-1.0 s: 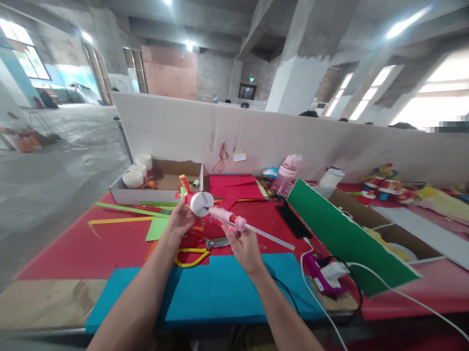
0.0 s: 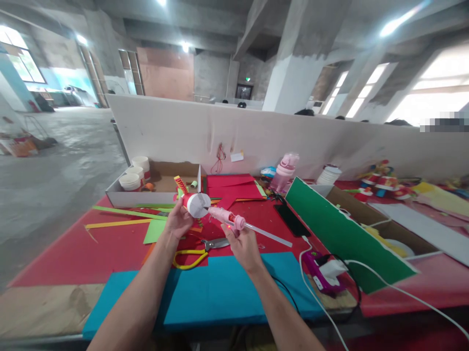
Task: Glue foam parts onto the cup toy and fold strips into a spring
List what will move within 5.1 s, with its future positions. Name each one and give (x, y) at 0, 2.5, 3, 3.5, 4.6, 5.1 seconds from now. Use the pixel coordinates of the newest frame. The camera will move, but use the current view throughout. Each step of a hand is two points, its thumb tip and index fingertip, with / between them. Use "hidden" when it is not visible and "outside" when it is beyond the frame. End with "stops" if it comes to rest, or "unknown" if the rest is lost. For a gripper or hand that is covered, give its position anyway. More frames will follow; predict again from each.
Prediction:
pink hot glue gun: (229, 218) (223, 214) (222, 217) (226, 214) (266, 219) (268, 222)
right hand: (224, 224)/(221, 220) (218, 222)/(216, 223) (218, 224)/(217, 225) (220, 223)/(218, 225) (261, 219)/(267, 230) (222, 219)/(225, 210)

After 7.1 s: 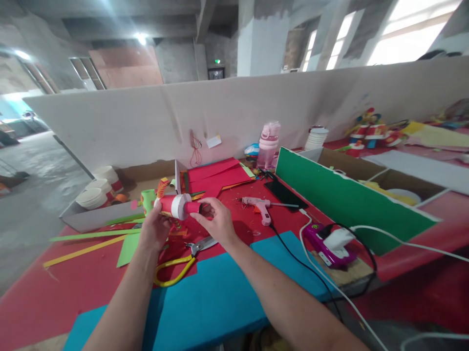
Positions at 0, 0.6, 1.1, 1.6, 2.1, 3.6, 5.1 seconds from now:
red and white cup toy with green head: (172, 205) (172, 205) (174, 206) (174, 207) (175, 209) (191, 201) (193, 200)
short red tube: (195, 208) (194, 209) (196, 209) (197, 208) (195, 219) (202, 219) (204, 218)
left hand: (161, 201)/(167, 200) (162, 202)/(167, 200) (164, 203)/(168, 201) (166, 204)/(166, 207) (167, 204)/(164, 209) (196, 199)/(184, 189) (198, 198)/(188, 188)
right hand: (193, 214)/(198, 203) (192, 215)/(198, 205) (192, 215)/(198, 205) (194, 214)/(198, 205) (188, 224)/(195, 216) (191, 218)/(192, 208) (191, 216)/(192, 206)

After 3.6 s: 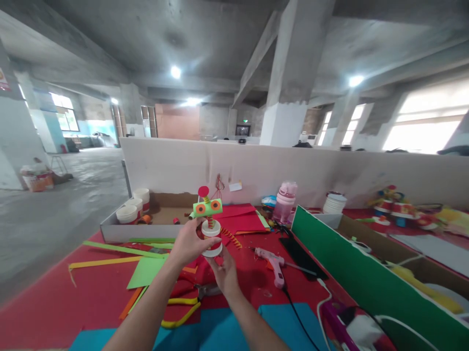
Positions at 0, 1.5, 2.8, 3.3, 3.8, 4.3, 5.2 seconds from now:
red and white cup toy with green head: (211, 238) (213, 238) (211, 225) (232, 234) stops
short red tube: (215, 259) (218, 258) (217, 247) (234, 252) stops
left hand: (219, 238)/(210, 225) (221, 238)/(214, 226) (217, 225)/(210, 214) (237, 235)/(230, 222) (238, 237)/(232, 225) (236, 239)/(231, 223) (207, 252)/(211, 248)
right hand: (208, 254)/(210, 245) (209, 253)/(211, 243) (230, 248)/(233, 239) (201, 271)/(208, 284) (201, 270)/(207, 284) (201, 269)/(209, 283) (196, 273)/(202, 286)

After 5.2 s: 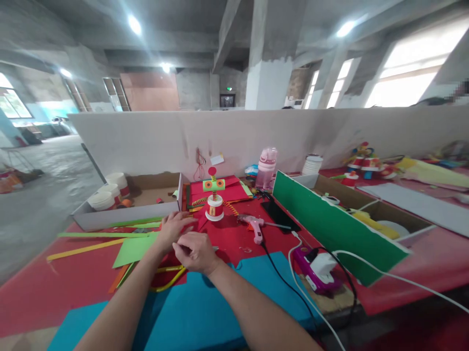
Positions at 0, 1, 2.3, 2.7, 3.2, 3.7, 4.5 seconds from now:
wide red strip: (198, 219) (198, 219) (171, 215) (151, 207) (136, 189) (160, 217) (180, 228)
left hand: (190, 225)/(194, 221) (180, 219)/(182, 227) (155, 221)/(163, 212) (133, 213)/(136, 208) (131, 212)/(130, 201) (145, 219)/(144, 221) (169, 235)/(172, 237)
right hand: (175, 244)/(183, 254) (173, 246)/(181, 255) (180, 236)/(186, 245) (184, 231)/(187, 238) (185, 230)/(188, 237) stops

